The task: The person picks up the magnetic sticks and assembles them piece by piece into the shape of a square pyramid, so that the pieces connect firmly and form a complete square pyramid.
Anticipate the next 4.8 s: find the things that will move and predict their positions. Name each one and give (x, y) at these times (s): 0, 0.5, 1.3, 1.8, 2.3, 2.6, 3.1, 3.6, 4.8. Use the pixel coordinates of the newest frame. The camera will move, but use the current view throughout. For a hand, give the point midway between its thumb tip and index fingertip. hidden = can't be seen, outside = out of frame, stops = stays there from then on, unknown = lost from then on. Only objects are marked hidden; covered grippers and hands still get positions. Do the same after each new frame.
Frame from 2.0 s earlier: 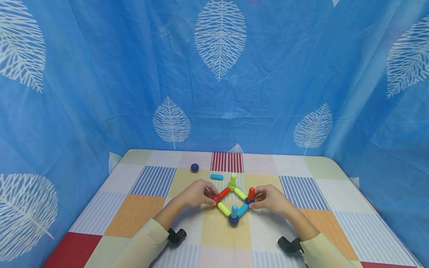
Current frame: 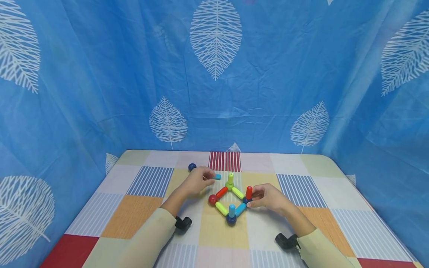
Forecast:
light blue magnetic stick: (217, 176) (214, 176) (216, 178) (215, 177) (215, 178) (214, 181) (214, 191) (214, 192) (216, 196)
left hand: (216, 180) (220, 177) (219, 179) (219, 180) (218, 179) (217, 182) (217, 191) (217, 193) (216, 205)
right hand: (249, 204) (248, 204) (248, 204) (249, 203) (249, 203) (248, 203) (248, 203) (249, 203) (240, 214)

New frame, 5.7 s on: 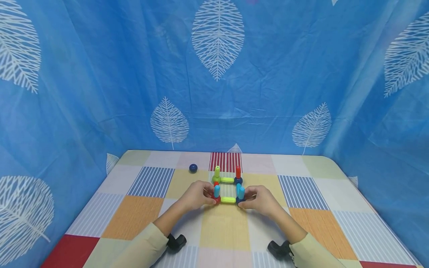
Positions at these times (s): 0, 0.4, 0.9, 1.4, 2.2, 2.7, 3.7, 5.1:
left hand: (218, 200) (217, 194) (222, 188) (224, 187) (223, 187) (219, 171) (226, 178) (197, 165)
right hand: (241, 203) (243, 197) (239, 189) (236, 187) (236, 186) (239, 170) (235, 179) (241, 197)

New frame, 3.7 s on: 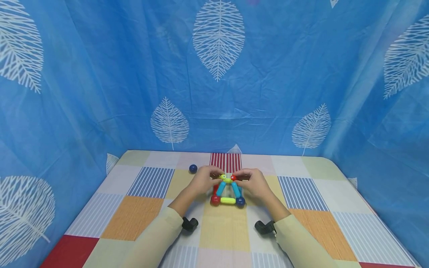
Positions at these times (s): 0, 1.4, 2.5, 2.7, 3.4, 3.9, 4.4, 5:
dark blue magnetic ball: (193, 169) (193, 169) (193, 168) (193, 168) (193, 168) (193, 168) (206, 172) (218, 174)
left hand: (225, 178) (197, 165) (195, 168) (195, 168) (196, 168) (195, 168) (209, 173) (221, 174)
right hand: (235, 179) (241, 198) (241, 202) stops

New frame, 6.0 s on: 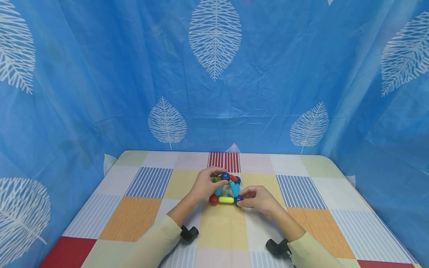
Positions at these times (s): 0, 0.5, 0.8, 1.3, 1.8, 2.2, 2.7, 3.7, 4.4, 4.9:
left hand: (229, 177) (230, 178) (230, 178) (216, 197) stops
right hand: (239, 201) (238, 196) (238, 195) (236, 185) (235, 186) (236, 186) (234, 179) (233, 181) (238, 200) (238, 200)

